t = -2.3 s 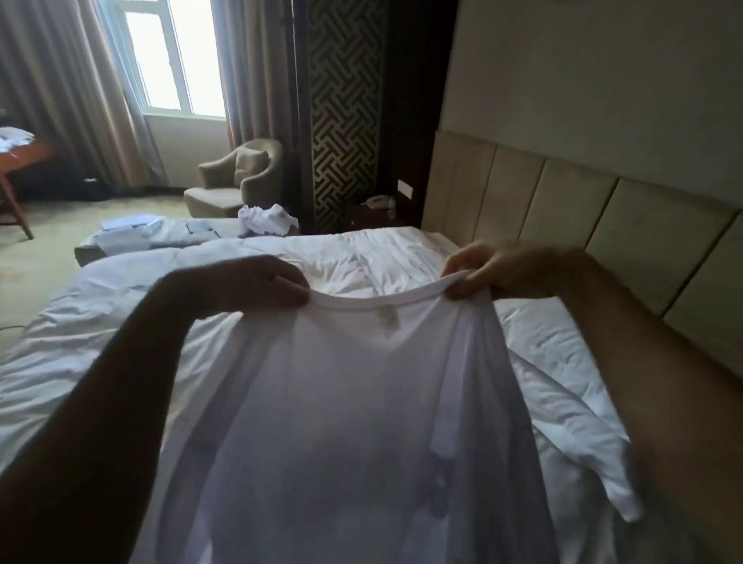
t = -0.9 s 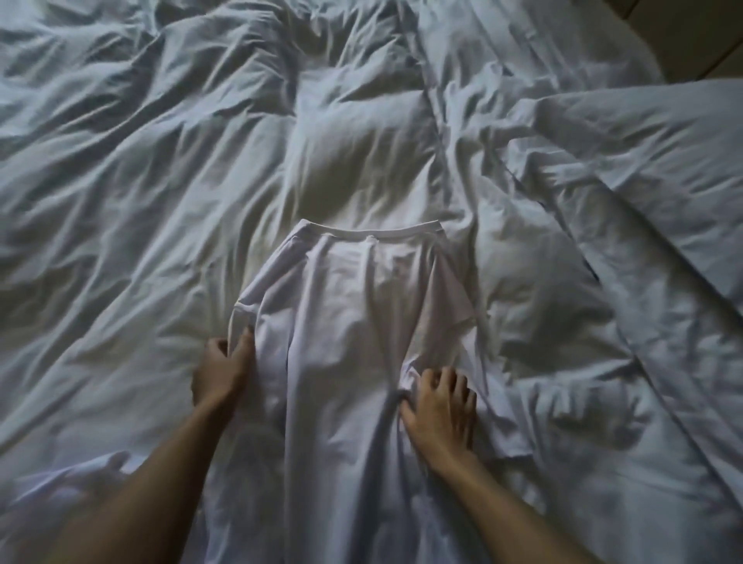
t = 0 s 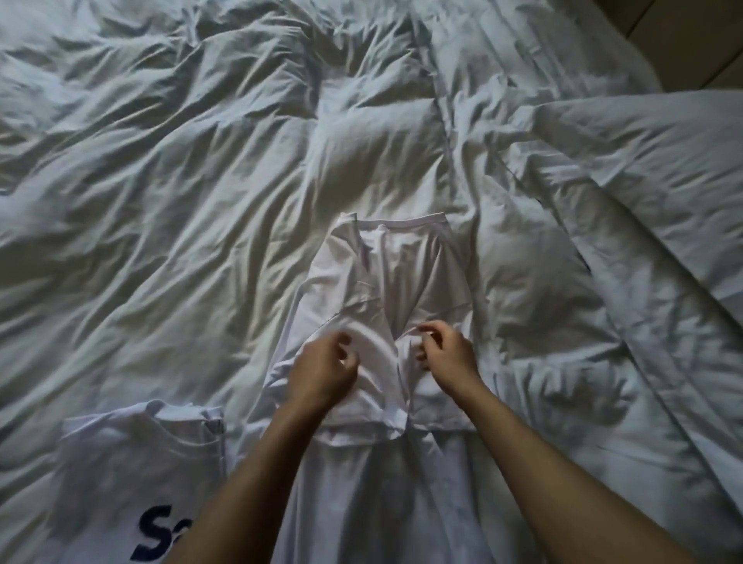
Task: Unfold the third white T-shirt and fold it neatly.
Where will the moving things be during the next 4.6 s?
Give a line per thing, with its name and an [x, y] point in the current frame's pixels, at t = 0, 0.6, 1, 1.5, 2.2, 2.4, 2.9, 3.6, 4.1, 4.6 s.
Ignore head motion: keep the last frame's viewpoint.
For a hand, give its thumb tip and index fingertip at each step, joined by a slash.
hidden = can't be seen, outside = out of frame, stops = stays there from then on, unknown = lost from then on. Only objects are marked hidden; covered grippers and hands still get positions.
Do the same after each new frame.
white T-shirt with blue and black lettering: [377, 401] [388, 373] [377, 362] [370, 363] [364, 372] [360, 374] [362, 370] [366, 379] [379, 379] [379, 375]
left hand: [355, 351]/[348, 344] [349, 283]/[335, 287] [280, 256]/[279, 264] [331, 267]/[315, 272] [412, 334]/[374, 293] [403, 338]/[389, 310] [443, 356]/[417, 326] [361, 302]/[365, 309] [382, 321]/[377, 316] [372, 337]/[372, 344]
right hand: [426, 336]/[414, 330] [420, 287]/[439, 258] [469, 255]/[474, 252] [419, 330]/[441, 313] [444, 275]/[453, 263] [438, 325]/[475, 303] [425, 299]/[422, 294] [386, 363]/[430, 322] [485, 345]/[499, 342] [453, 238]/[444, 253]

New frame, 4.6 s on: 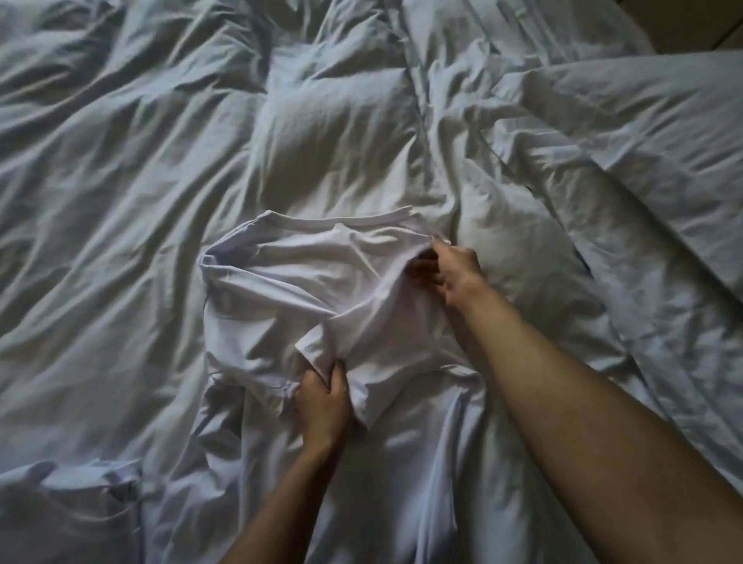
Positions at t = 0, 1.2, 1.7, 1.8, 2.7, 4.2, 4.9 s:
white T-shirt with blue and black lettering: [342, 407] [308, 391] [308, 399] [307, 401] [328, 434] outside [333, 542]
left hand: [334, 360]/[334, 367] [192, 336]/[190, 352] [217, 385]/[183, 358] [200, 390]/[179, 367] [232, 493]/[181, 440] outside outside
right hand: [428, 235]/[419, 254] [193, 255]/[198, 261] [244, 329]/[244, 285] [248, 305]/[242, 272] [248, 421]/[261, 408] outside [365, 484]/[383, 453]

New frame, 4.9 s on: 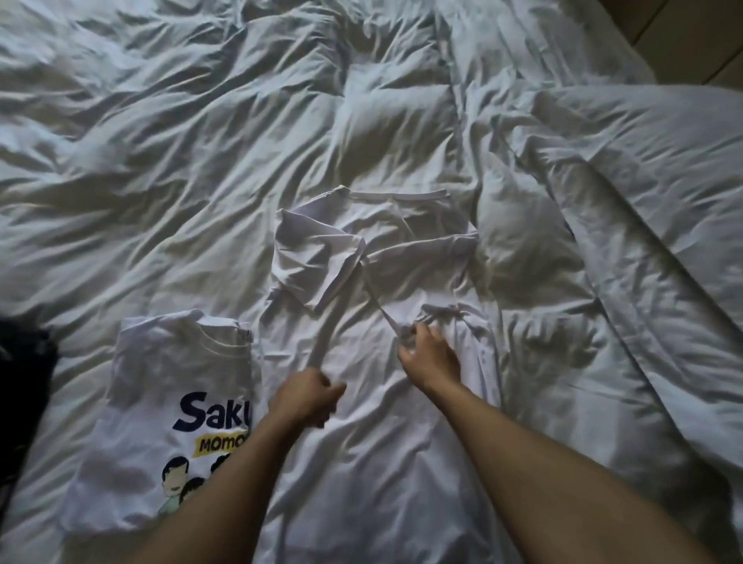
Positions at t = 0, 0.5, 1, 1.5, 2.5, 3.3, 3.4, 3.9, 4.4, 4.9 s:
white T-shirt with blue and black lettering: [377, 372] [376, 333] [388, 325] [380, 323] [384, 324] [392, 316] [393, 325] [389, 397] [380, 402] [379, 414]
left hand: [344, 384]/[332, 410] [338, 276]/[335, 265] [378, 267]/[368, 261] [325, 245]/[302, 218] [332, 231]/[319, 202] [322, 166]/[317, 157] [318, 177]/[317, 166] [308, 430]/[294, 420] [306, 470]/[311, 458] [308, 394]/[299, 388]
right hand: [400, 342]/[413, 332] [399, 257]/[422, 229] [433, 253]/[461, 227] [415, 256]/[435, 224] [425, 230]/[454, 202] [475, 181]/[479, 189] [477, 189]/[481, 201] [486, 411]/[480, 405] [452, 474]/[449, 461] [450, 412]/[462, 398]

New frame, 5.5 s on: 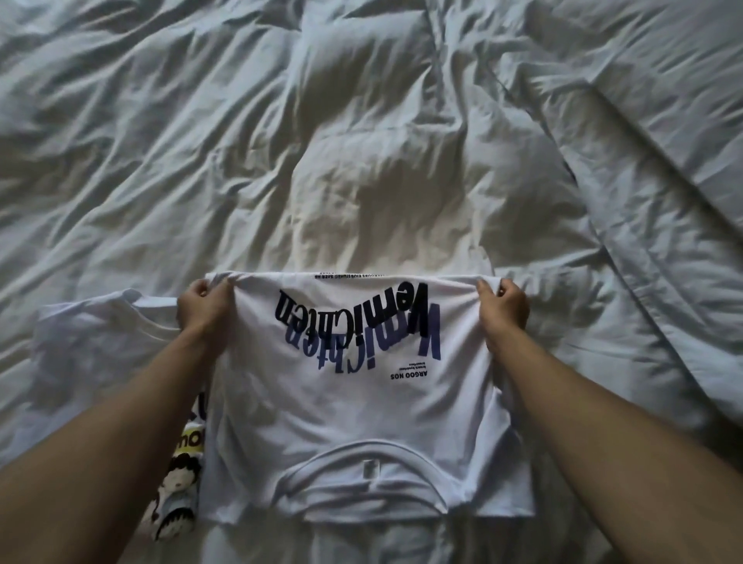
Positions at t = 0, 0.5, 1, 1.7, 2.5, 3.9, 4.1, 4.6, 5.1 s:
white T-shirt with blue and black lettering: [362, 390] [362, 393] [354, 382] [392, 386] [389, 390] [467, 376] [531, 364] [579, 461] [263, 460]
left hand: [230, 276]/[228, 287] [215, 302]/[208, 302] [469, 317]/[466, 275] [491, 282]/[479, 288] [489, 281]/[484, 286] [585, 249]/[579, 258] [644, 203]/[636, 212] [669, 96]/[648, 104] [241, 278]/[254, 276]
right hand: [480, 279]/[493, 302] [484, 308]/[500, 328] [471, 423]/[478, 423] [511, 434]/[522, 439] [503, 456]/[505, 469] [599, 442]/[603, 429] [701, 433]/[700, 420] outside outside

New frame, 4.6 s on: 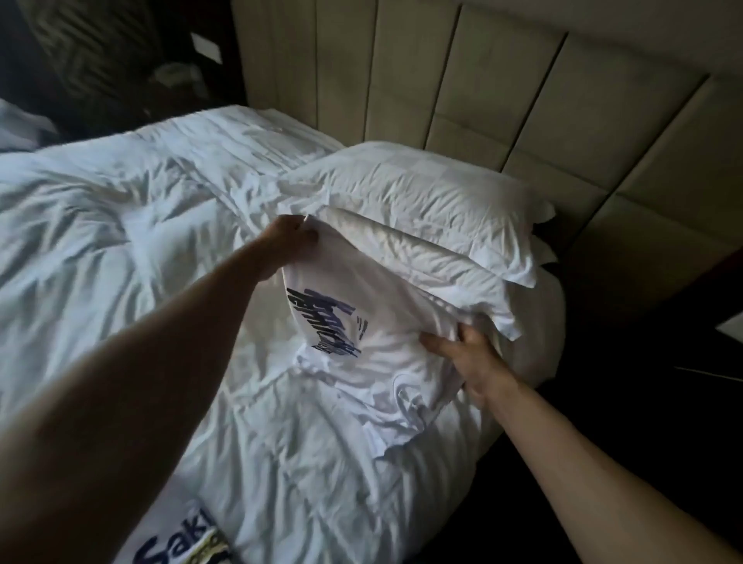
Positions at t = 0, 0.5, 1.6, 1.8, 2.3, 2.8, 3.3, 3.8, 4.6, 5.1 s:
white T-shirt with blue and black lettering: [366, 337] [271, 439] [325, 415] [325, 420] [327, 425] [330, 428] [312, 420] [190, 502] outside outside
left hand: [319, 239]/[318, 241] [217, 367]/[218, 368] [309, 345]/[309, 350] [313, 354]/[308, 356] [318, 353]/[313, 347] [325, 356]/[312, 349] [267, 384]/[264, 392] outside outside outside
right hand: [418, 336]/[421, 323] [307, 511]/[308, 488] [380, 427]/[381, 413] [380, 417]/[391, 409] [382, 409]/[392, 406] [381, 414]/[408, 433] [360, 396]/[370, 391] [208, 418]/[204, 407] [109, 491]/[139, 441] [156, 539]/[184, 513]

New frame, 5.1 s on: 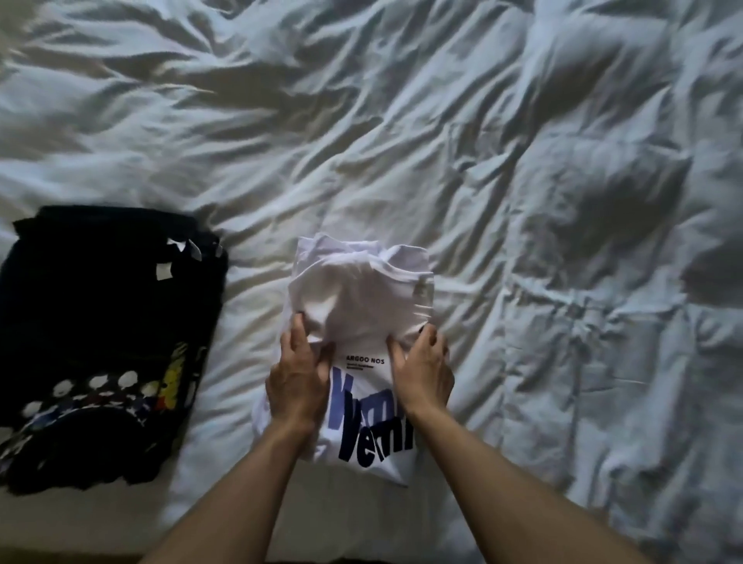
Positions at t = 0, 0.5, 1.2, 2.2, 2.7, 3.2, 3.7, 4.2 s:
white T-shirt with blue and black lettering: [360, 361] [358, 365] [356, 365] [347, 368] [346, 366] [350, 374] [347, 370] [350, 359]
left hand: [333, 345]/[300, 315] [350, 262]/[336, 255] [353, 361]/[337, 316] [308, 469]/[308, 424] [250, 453]/[265, 414] [311, 441]/[305, 391] [332, 279]/[317, 233] [320, 233]/[322, 236]
right hand: [392, 335]/[417, 337] [405, 281]/[410, 265] [370, 363]/[385, 325] [337, 472]/[348, 416] [339, 460]/[332, 415] [343, 446]/[360, 398] [380, 309]/[406, 265] [393, 268]/[407, 263]

